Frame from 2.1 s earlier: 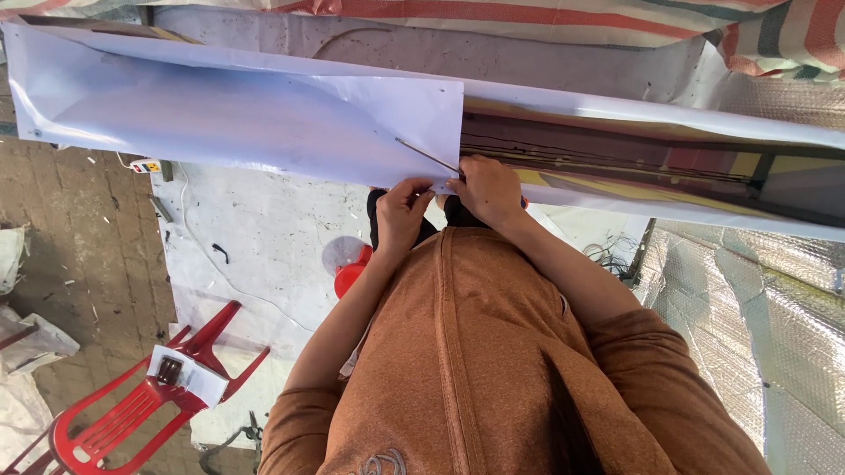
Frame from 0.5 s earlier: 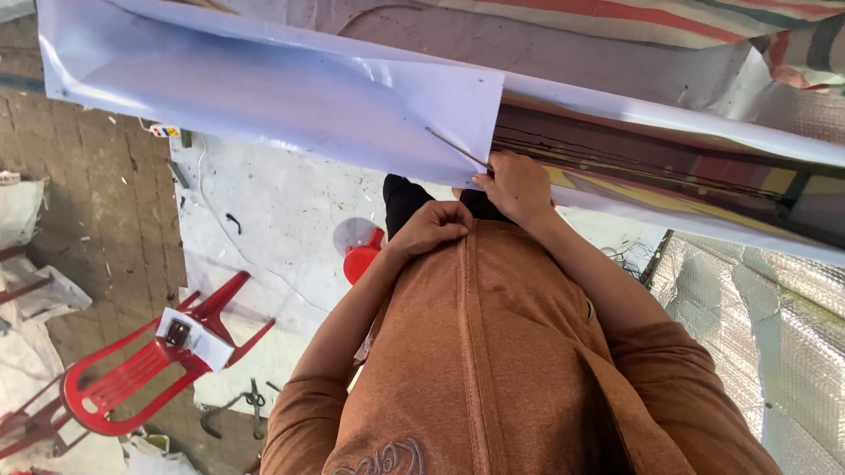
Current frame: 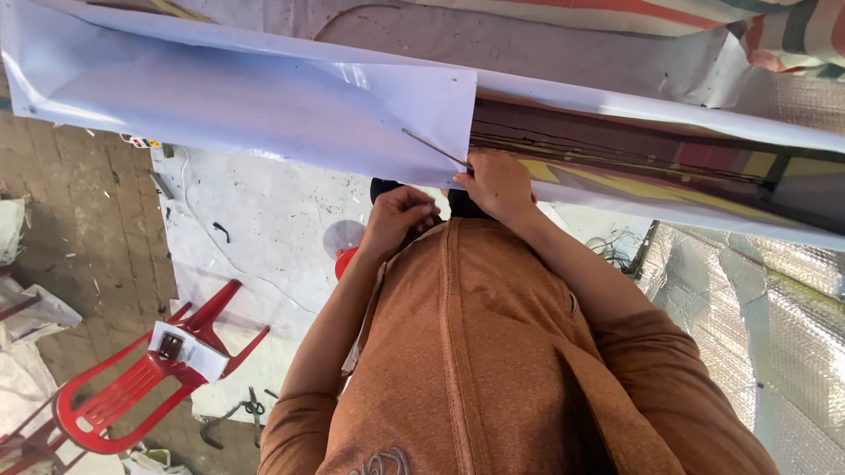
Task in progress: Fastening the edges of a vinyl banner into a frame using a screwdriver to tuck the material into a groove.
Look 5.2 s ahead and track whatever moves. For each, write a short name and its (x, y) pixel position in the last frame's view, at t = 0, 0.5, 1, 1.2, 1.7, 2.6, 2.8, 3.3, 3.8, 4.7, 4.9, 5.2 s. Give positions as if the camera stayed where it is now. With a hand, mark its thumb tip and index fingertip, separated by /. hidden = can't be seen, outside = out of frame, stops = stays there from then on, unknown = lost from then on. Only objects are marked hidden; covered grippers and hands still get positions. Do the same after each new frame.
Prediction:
white vinyl sheet: (244, 100) (251, 98) (258, 97) (257, 97) (266, 92) stops
left hand: (430, 210)/(433, 199) (440, 185)/(443, 178) (439, 184)/(441, 179) (440, 183)/(441, 179) (440, 184)/(439, 180) (438, 183)/(437, 184) (438, 184)/(438, 182) (441, 180)/(441, 179) (443, 184)/(440, 183) (440, 181)/(440, 180) stops

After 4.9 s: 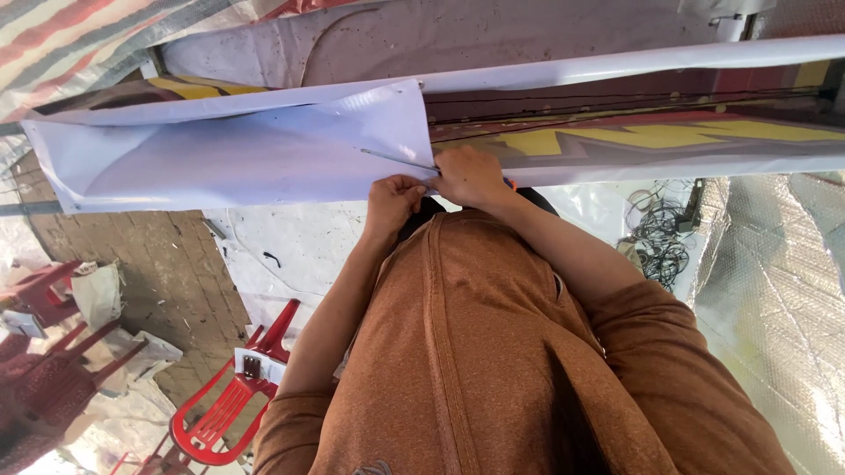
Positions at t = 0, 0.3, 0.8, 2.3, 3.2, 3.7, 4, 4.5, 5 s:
orange and blue screwdriver: (433, 169) (427, 165) (412, 170) (442, 162) (534, 164) (490, 192) (495, 182) (507, 154) (453, 211)
white vinyl sheet: (238, 158) (241, 157) (247, 160) (249, 156) (228, 173) (220, 171) (214, 174) stops
right hand: (430, 183)/(449, 177) (425, 177)/(440, 175) (417, 175)/(423, 178) (436, 167)/(456, 172) (513, 175)/(512, 167) (510, 229)/(496, 181) (515, 215)/(505, 183) (531, 198)/(529, 174) (470, 232)/(482, 219)

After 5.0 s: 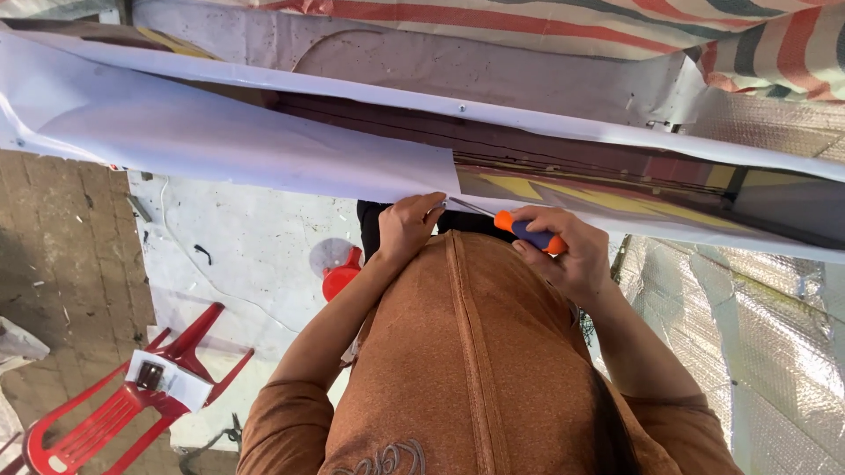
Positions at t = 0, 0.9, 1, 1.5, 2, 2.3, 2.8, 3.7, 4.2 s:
orange and blue screwdriver: (503, 220) (496, 225) (495, 224) (485, 223) (478, 222) (470, 219) (501, 206) (482, 206) (479, 209)
right hand: (516, 242)/(531, 231) (511, 243)/(526, 233) (510, 242)/(526, 233) (493, 249)/(503, 229) (493, 244)/(504, 222) (479, 246)/(491, 217) (527, 210)/(541, 190) (493, 212)/(505, 193) (488, 222)/(504, 197)

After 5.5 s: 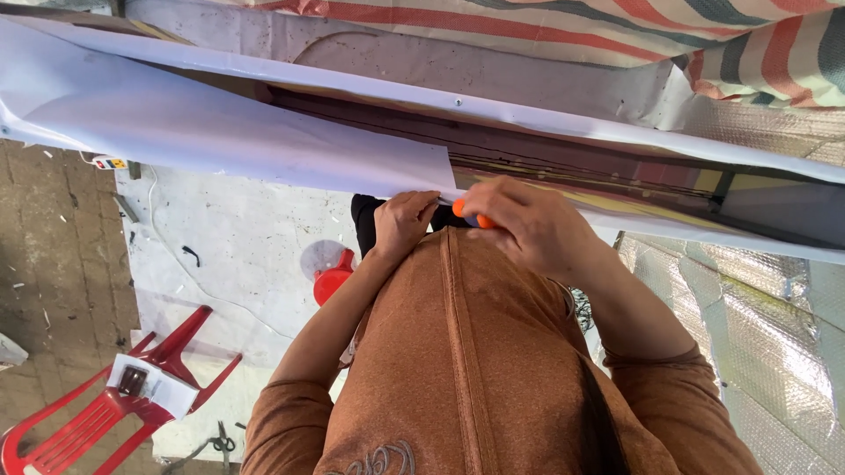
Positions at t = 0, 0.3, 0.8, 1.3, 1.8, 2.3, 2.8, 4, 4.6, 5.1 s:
orange and blue screwdriver: (462, 208) (463, 207) (462, 207) (464, 206) (465, 206) (465, 204) (625, 202) (526, 196) (516, 175) (514, 183)
white vinyl sheet: (224, 131) (226, 130) (224, 131) (227, 131) (227, 131) (227, 132) (219, 130) (222, 125) (208, 117) (211, 124)
left hand: (435, 201)/(437, 195) (435, 201)/(436, 194) (431, 212)/(434, 194) (431, 215)/(435, 193) (430, 216)/(434, 193) (429, 217)/(433, 194) (410, 168)/(416, 154) (428, 103)/(424, 96) (435, 101)/(430, 94) (433, 104)/(426, 105)
right hand: (468, 235)/(463, 211) (468, 238)/(470, 204) (467, 235)/(471, 203) (466, 234)/(471, 205) (471, 231)/(470, 215) (466, 226)/(468, 206) (683, 183)/(678, 165) (494, 182)/(516, 176) (495, 171)/(525, 168) (505, 167)/(523, 168)

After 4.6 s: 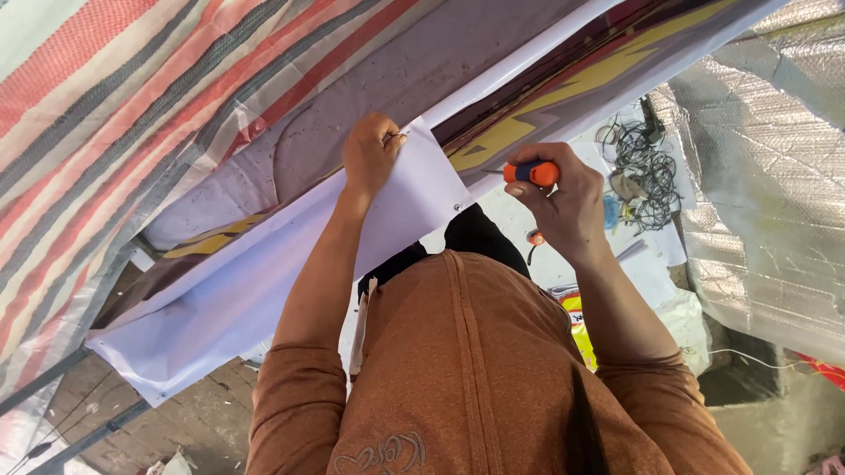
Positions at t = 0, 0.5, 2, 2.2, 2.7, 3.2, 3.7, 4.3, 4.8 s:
orange and blue screwdriver: (518, 173) (521, 178) (447, 143) (475, 147) (475, 143) (463, 145) (472, 147) (465, 139) (475, 147)
left hand: (404, 139)/(396, 138) (404, 142)/(400, 148) (406, 148)/(405, 130) (409, 142)/(414, 133) (417, 144)/(416, 132) (423, 139)/(422, 127) (422, 138)/(426, 125) (420, 143)/(426, 130) (420, 143)/(425, 131)
right hand: (500, 185)/(520, 160) (505, 174)/(518, 159) (445, 163)/(473, 131) (496, 169)/(500, 154) (492, 152)/(483, 147) (480, 169)/(478, 144) (487, 172)/(471, 132) (474, 154)/(470, 104) (488, 182)/(481, 131)

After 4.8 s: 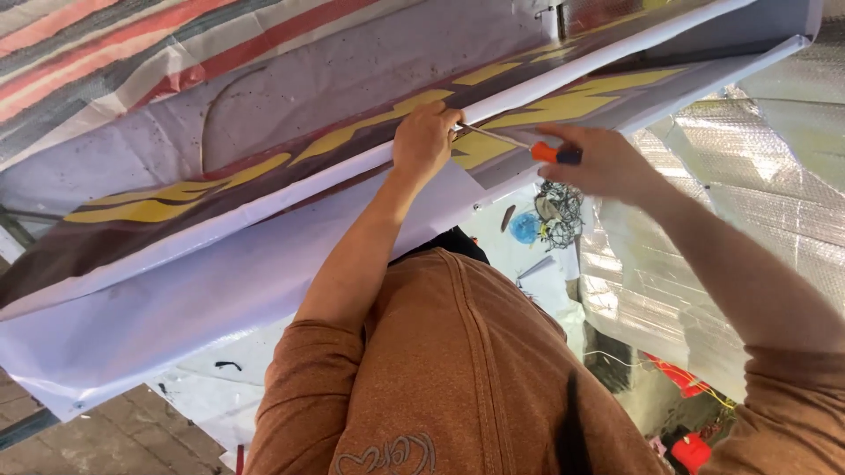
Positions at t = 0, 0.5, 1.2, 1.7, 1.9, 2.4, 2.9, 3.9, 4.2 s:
orange and blue screwdriver: (535, 149) (530, 152) (529, 154) (530, 150) (526, 152) (534, 145) (533, 140) (588, 154) (607, 183)
right hand: (546, 184)/(538, 136) (536, 178)/(530, 138) (539, 174)/(529, 146) (539, 175)/(524, 141) (544, 164)/(529, 141) (553, 167)/(539, 142) (541, 158)/(545, 134) (592, 176)/(608, 150) (602, 202)/(620, 183)

